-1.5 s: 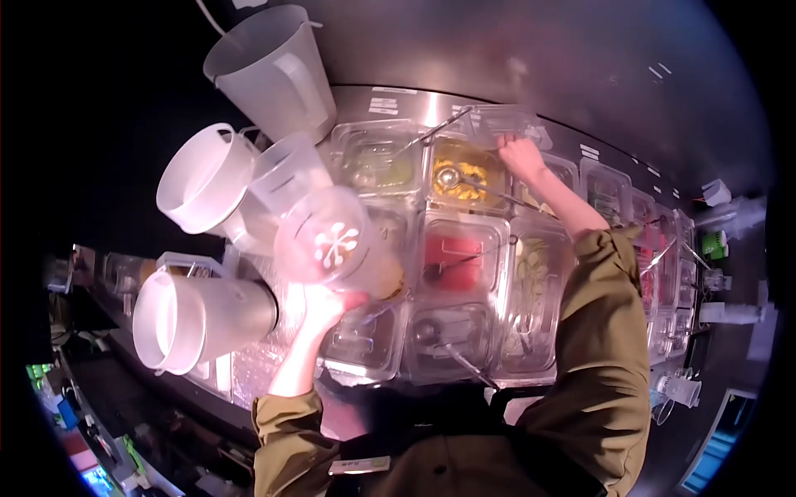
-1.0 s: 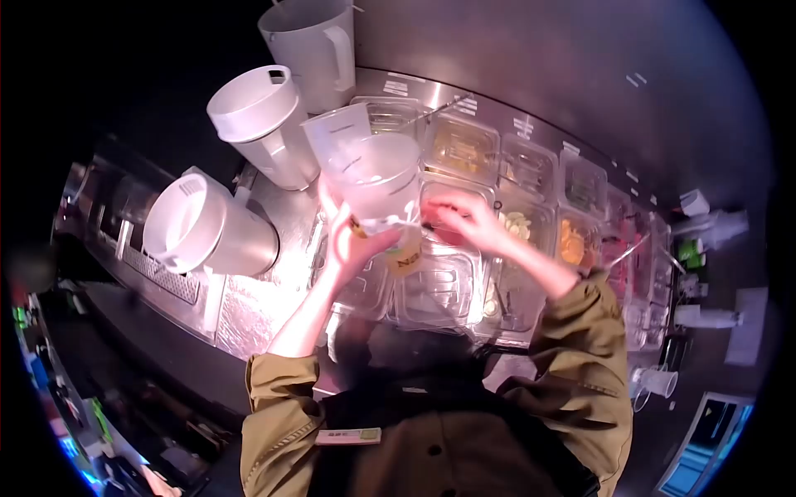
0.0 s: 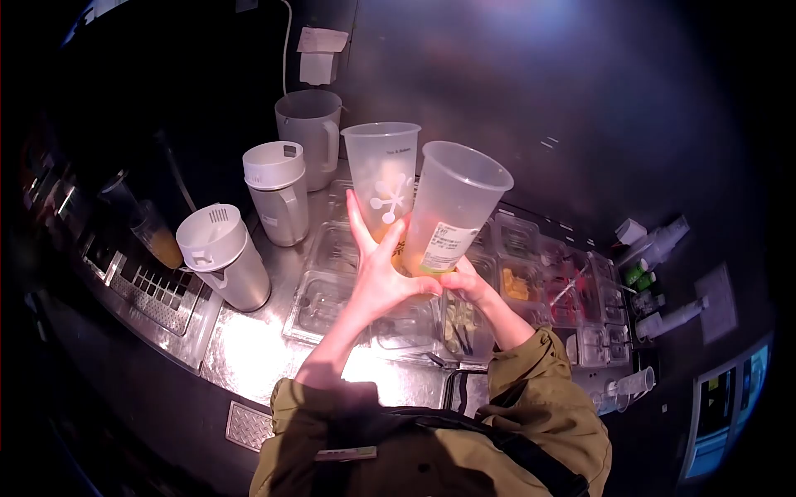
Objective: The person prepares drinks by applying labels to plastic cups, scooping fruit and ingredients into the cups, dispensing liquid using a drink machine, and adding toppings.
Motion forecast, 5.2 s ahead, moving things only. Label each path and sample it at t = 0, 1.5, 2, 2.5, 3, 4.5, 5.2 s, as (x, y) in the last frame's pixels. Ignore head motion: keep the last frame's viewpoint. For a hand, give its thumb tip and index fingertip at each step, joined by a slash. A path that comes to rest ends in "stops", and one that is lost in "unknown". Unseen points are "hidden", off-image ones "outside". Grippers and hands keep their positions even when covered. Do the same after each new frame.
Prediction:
translucent plastic cup with logo: (383, 186) (338, 271) (334, 287) (357, 281) (389, 281) (297, 254) (336, 222)
translucent plastic cup with order label: (449, 209) (309, 313) (300, 321) (326, 311) (366, 319) (314, 310) (367, 249)
clear square container lid: hidden (420, 234) (419, 217) stops
black long-handled spoon: (405, 278) (405, 278) (408, 279) (409, 283) (434, 249) (406, 276) (431, 213)
left hand: (445, 292)/(412, 211) (312, 304)/(319, 298) (300, 307)/(312, 305) (316, 294)/(330, 294) (320, 303)/(331, 299) (333, 350)/(320, 302) (376, 287)/(362, 246)
right hand: (443, 280)/(415, 227) (423, 238)/(422, 233) (419, 276)/(419, 272) (413, 281)/(416, 283) (455, 251)/(454, 248) (415, 281)/(415, 278) (456, 219)/(452, 213)

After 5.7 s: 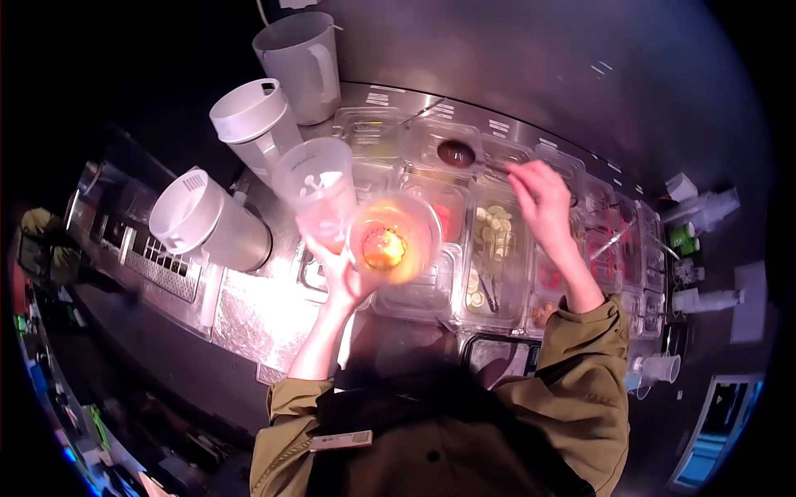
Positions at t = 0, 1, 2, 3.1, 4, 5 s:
translucent plastic cup with logo: (320, 194) (321, 305) (319, 271) (267, 176) (306, 229) (234, 164)
translucent plastic cup with order label: (393, 240) (305, 252) (317, 243) (330, 241) (304, 195) (293, 180)
black long-handled spoon: (488, 163) (431, 221) stops
round white pitcher lid: (247, 111) (245, 111) hidden (367, 136) stops
long steel straining ladle: hidden hidden (250, 140) (253, 139) (261, 146) (206, 66)
left hand: (393, 265)/(357, 219) (318, 282)/(326, 252) (317, 261)/(322, 240) (299, 240)/(292, 205) (301, 244)/(294, 214) (296, 221)/(261, 183)
right hand: (513, 183)/(508, 172) (242, 126)/(245, 110) (265, 121)/(267, 119) (332, 140)/(323, 127) (266, 131)/(270, 131) (256, 8)/outside

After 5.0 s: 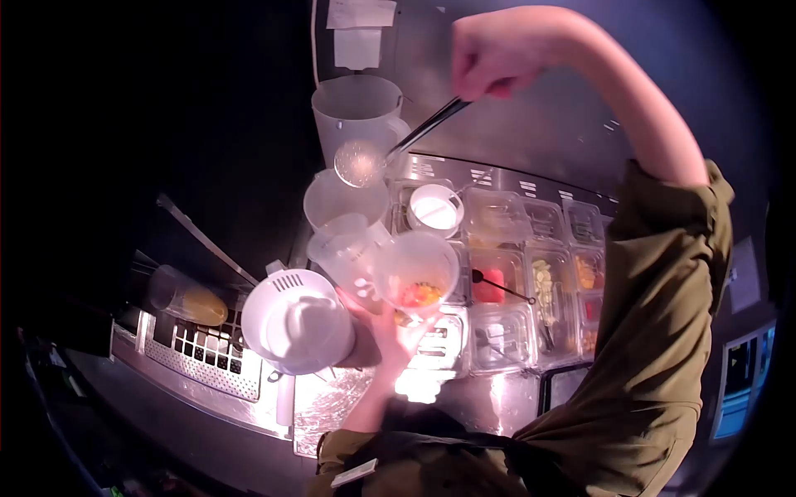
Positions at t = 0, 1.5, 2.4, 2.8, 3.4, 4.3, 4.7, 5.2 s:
translucent plastic cup with logo: (350, 261) (374, 372) (421, 426) (386, 408) (396, 425) stops
translucent plastic cup with order label: (415, 275) (434, 420) (487, 432) (491, 418) (470, 429) stops
clear square container lid: (502, 338) (504, 340) (497, 267) (497, 267) (497, 267) hidden hidden hidden
clear square tub of white liquid: (502, 342) (502, 342) (502, 342) (502, 342) (502, 342) (534, 320) (548, 452) (211, 485)
steel measuring ladle: hidden hidden (504, 349) (504, 349) (504, 349) (536, 319) (560, 436) (241, 425)
clear cup of orange drink: (189, 298) (189, 298) (189, 298) (189, 298) (189, 298) (189, 298) (189, 298) (131, 341)
left hand: (432, 316)/(392, 283) (442, 399)/(427, 373) (468, 425)/(459, 409) (411, 420)/(404, 410) (401, 440)/(405, 433) (304, 483)/(291, 484) (194, 294)/(168, 280) (117, 335)/(117, 333)
right hand: (480, 103)/(502, 102) (509, 329)/(506, 319) (496, 427)/(480, 401) (476, 427)/(468, 396) (518, 310)/(520, 300) (554, 272)/(554, 271) (641, 379)/(641, 370) (261, 495)/(270, 487)

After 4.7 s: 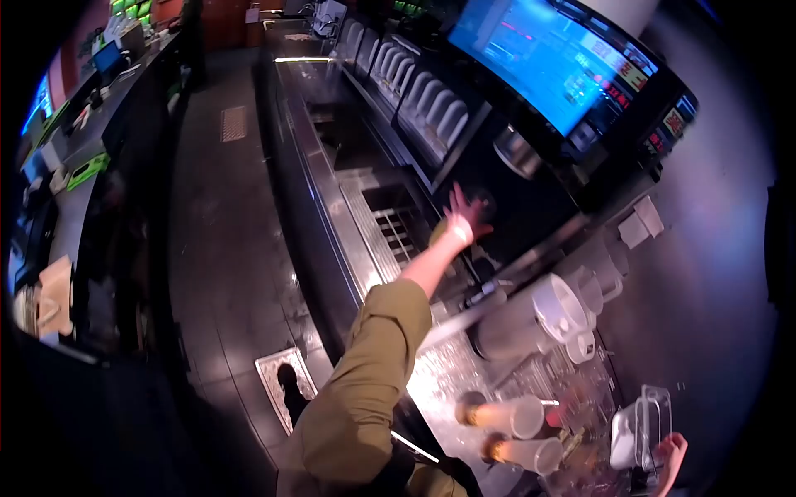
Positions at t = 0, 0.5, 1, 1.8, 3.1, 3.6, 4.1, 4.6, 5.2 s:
clear square tub of white liquid: (642, 430) (500, 316) (402, 176) (379, 132) (467, 154) (462, 121) (482, 152) (486, 171) (485, 166)
steel measuring ladle: (639, 435) (535, 313) (406, 191) (384, 156) hidden hidden (498, 163) (498, 175) (499, 170)
clear cup of orange drink: (463, 221) (417, 178) (327, 62) stops
left hand: (491, 228)/(485, 202) (433, 165)/(421, 161) (335, 53)/(325, 51) (366, 62)/(370, 61) (481, 141)/(503, 146) (493, 121)/(511, 123) (482, 141)/(499, 142) (486, 146)/(503, 154) (490, 146)/(488, 141)
right hand: (668, 435)/(669, 432) (552, 350)/(552, 352) (439, 195)/(438, 198) (402, 145)/(415, 151) (475, 58)/(490, 60) (470, 57)/(485, 61) (523, 88)/(532, 98) (542, 102)/(549, 106) (536, 93)/(541, 110)

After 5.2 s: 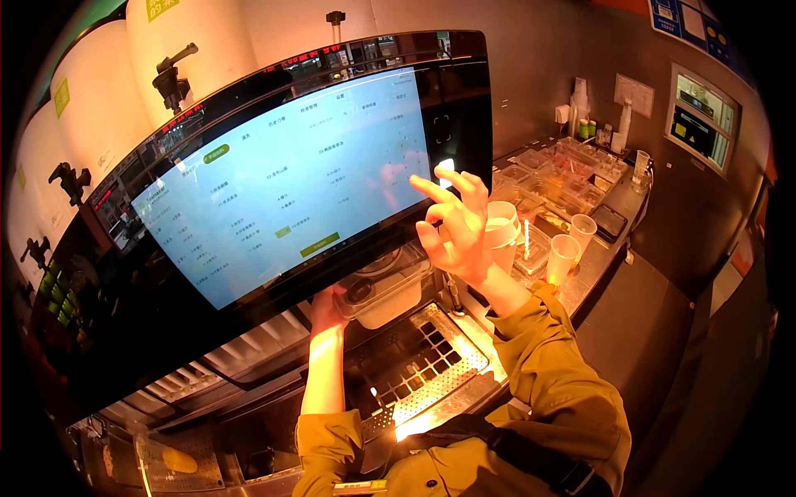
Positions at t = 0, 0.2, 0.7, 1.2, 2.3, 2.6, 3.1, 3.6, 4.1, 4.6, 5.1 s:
steel measuring ladle: (388, 277) (387, 277) (387, 278) (387, 278) (395, 270) (397, 268) (403, 264) (393, 271) (388, 275) (386, 274) (395, 277)
left hand: (340, 282)/(336, 284) (339, 285)/(340, 274) (341, 284)/(338, 280) (344, 288)/(350, 262) (338, 272)/(339, 265) (337, 278)/(339, 280) (352, 277)/(350, 280) (332, 267)/(339, 278) (340, 272)/(340, 277) (340, 280)/(338, 280) (342, 287)/(336, 285)
right hand: (420, 218)/(437, 219) (419, 219)/(437, 222) (430, 209)/(446, 213) (425, 212)/(440, 218) (342, 264)/(370, 246) (399, 250)/(411, 237) (421, 234)/(424, 231) (436, 230)/(440, 227) (299, 236)/(316, 219) (221, 250)/(242, 217) (447, 271)/(450, 262)

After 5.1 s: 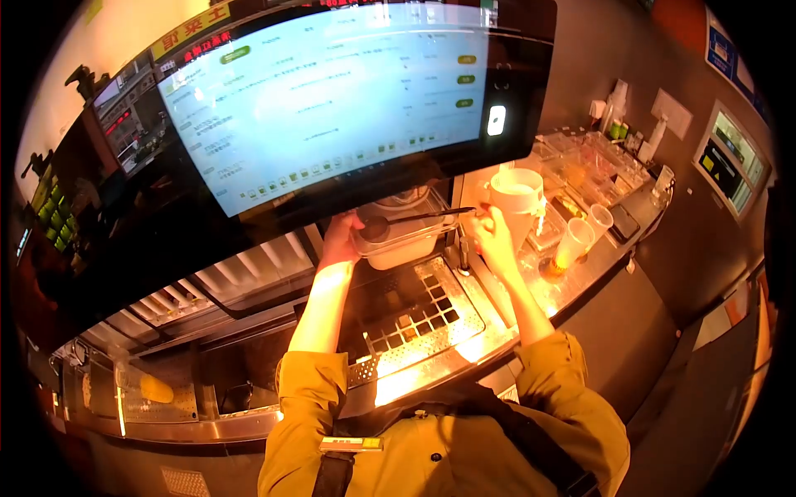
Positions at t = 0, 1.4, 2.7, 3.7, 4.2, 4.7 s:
clear square tub of white liquid: (400, 234) (573, 258) (629, 217) (605, 217) (590, 171) (572, 185)
steel measuring ladle: (417, 217) (614, 243) (630, 206) (625, 188) (618, 210) (618, 169)
left hand: (359, 219)/(353, 216) (567, 272)/(543, 243) (641, 228)/(616, 204) (623, 224)/(593, 202) (598, 173)/(571, 152) (566, 184)/(549, 166)
right hand: (471, 221)/(475, 213) (640, 241)/(632, 240) (634, 194)/(634, 194) (637, 177)/(633, 179) (635, 212)/(632, 205) (634, 165)/(630, 168)

